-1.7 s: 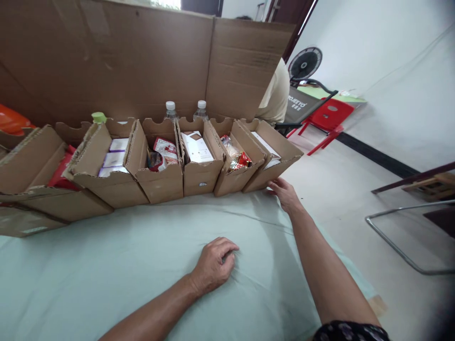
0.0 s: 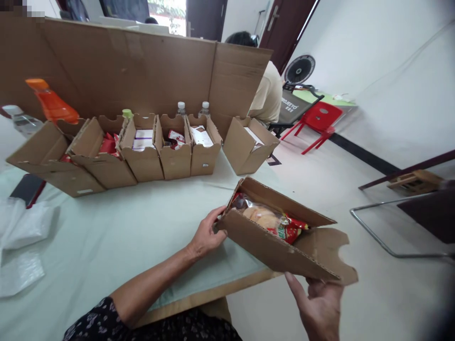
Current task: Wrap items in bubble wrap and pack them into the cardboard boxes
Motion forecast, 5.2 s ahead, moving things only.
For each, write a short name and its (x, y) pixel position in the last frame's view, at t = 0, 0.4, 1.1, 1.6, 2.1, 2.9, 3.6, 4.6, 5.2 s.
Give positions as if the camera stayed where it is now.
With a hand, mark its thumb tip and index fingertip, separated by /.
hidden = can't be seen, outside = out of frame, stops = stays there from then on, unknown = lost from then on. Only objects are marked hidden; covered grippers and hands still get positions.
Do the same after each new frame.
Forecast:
cardboard box with red and clear snack bag: (277, 232) (207, 197) (174, 188) (175, 178) (173, 173) (174, 171) (170, 173) stops
bubble wrap sheet: (9, 216) (9, 216) (9, 216) (9, 216) (9, 216) (9, 216) (9, 216) (0, 219) (74, 223)
left hand: (222, 232)/(227, 207) (169, 214)/(166, 201) (145, 202)/(144, 203) (149, 202)/(143, 192) (148, 202)/(143, 192) (148, 201)/(142, 188) (119, 254)/(120, 238) (47, 232)/(33, 216) (109, 247)/(99, 226)
right hand: (286, 268)/(321, 252) (226, 228)/(231, 214) unknown

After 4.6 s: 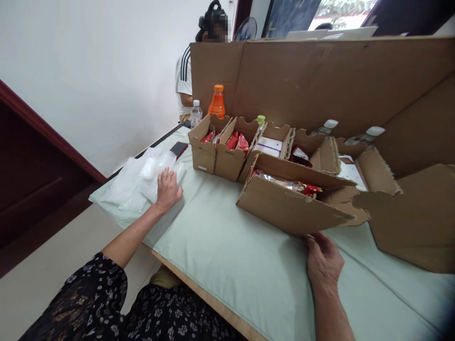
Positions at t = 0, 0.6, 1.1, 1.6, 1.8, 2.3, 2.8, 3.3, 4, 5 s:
bubble wrap sheet: (166, 166) (203, 195) (225, 233) (219, 235) (221, 234) (229, 245) (241, 261) (240, 253) (243, 259) (243, 259)
left hand: (179, 187)/(179, 173) (214, 228)/(220, 209) (229, 272)/(242, 269) (213, 264)/(221, 269) (217, 267)/(226, 272) (211, 265)/(219, 270) (198, 238)/(207, 240) (199, 241)/(208, 243) (237, 248)/(243, 231) (170, 224)/(170, 219)
right hand: (307, 236)/(309, 231) (307, 236)/(307, 230) (303, 242)/(301, 235) (274, 245)/(275, 239) (251, 240)/(258, 227) (258, 253)/(253, 245) (245, 320)/(236, 310) (258, 313)/(249, 301) (243, 246)/(240, 230) (248, 250)/(250, 235)

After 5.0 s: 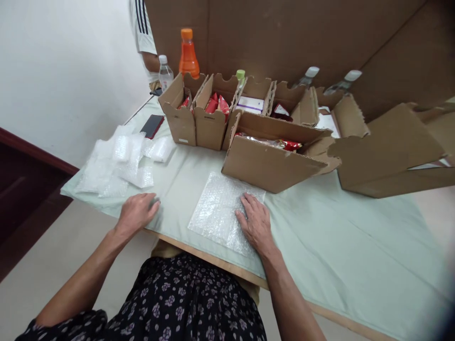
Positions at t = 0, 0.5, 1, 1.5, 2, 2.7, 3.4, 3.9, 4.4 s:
bubble wrap sheet: (225, 212) (225, 212) (225, 212) (225, 212) (225, 212) (225, 212) (226, 216) (229, 220) (236, 211)
left hand: (159, 201)/(159, 197) (229, 205)/(232, 190) (229, 213)/(232, 197) (224, 225)/(229, 207) (224, 226)/(228, 208) (209, 244)/(216, 224) (205, 238)/(215, 225) (204, 219)/(205, 220) (206, 206)/(199, 214)
right hand: (238, 210)/(239, 197) (236, 207)/(244, 192) (242, 205)/(243, 193) (241, 208)/(242, 196) (252, 234)/(257, 218) (254, 268)/(253, 252) (247, 248)/(243, 248) (266, 255)/(268, 231) (263, 220)/(261, 220)

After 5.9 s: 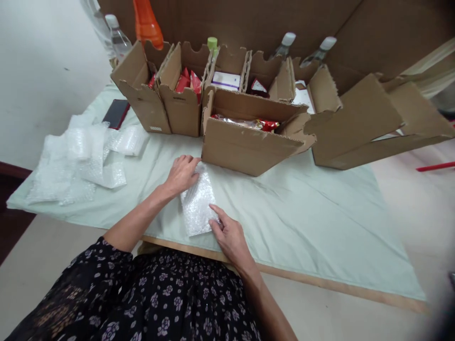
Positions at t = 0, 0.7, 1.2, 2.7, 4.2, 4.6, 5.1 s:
bubble wrap sheet: (198, 200) (190, 197) (193, 196) (199, 190) stops
left hand: (192, 172)/(198, 162) (195, 232)/(199, 213) (192, 226)/(200, 214) (197, 217)/(201, 206) (193, 200)/(197, 195) (196, 211)/(200, 197) (196, 201)/(199, 194)
right hand: (211, 220)/(207, 205) (208, 214)/(203, 212) (213, 208)/(208, 210) (215, 209)/(215, 197) (212, 210)/(209, 204) (213, 209)/(209, 203) (211, 207)/(210, 195)

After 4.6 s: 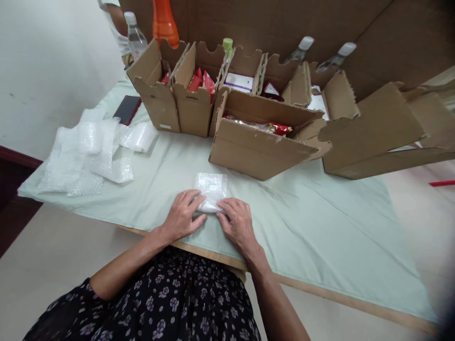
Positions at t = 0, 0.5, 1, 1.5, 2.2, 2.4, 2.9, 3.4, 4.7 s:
left hand: (202, 212)/(207, 198) (203, 201)/(206, 195) (203, 200)/(205, 194) (202, 199)/(204, 194) (201, 201)/(203, 196) (201, 200)/(202, 196) (204, 199)/(205, 190) (208, 189)/(208, 183) (209, 190)/(212, 176)
right hand: (219, 211)/(215, 205) (217, 209)/(217, 197) (216, 206)/(216, 196) (218, 206)/(216, 199) (217, 209)/(215, 203) (216, 208)/(215, 202) (220, 202)/(219, 196) (225, 197)/(226, 190) (219, 199)/(218, 191)

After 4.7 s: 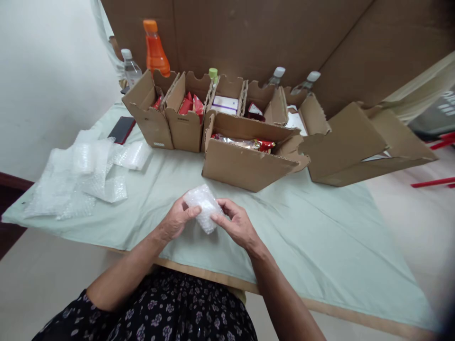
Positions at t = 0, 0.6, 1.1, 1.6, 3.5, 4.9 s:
cardboard box with red and clear snack bag: (250, 156) (250, 156) (250, 156) (250, 156) (250, 157) (265, 181)
bubble wrap sheet: (203, 207) (213, 210) (228, 209) (344, 145) (267, 160) (287, 189)
left hand: (200, 206)/(204, 191) (220, 208)/(221, 192) (230, 217)/(234, 188) (240, 156)/(252, 148) unknown
right hand: (211, 214)/(210, 206) (212, 217)/(215, 219) (225, 215)/(222, 208) (333, 151)/(355, 134) (280, 178)/(287, 163) (285, 216)/(295, 195)

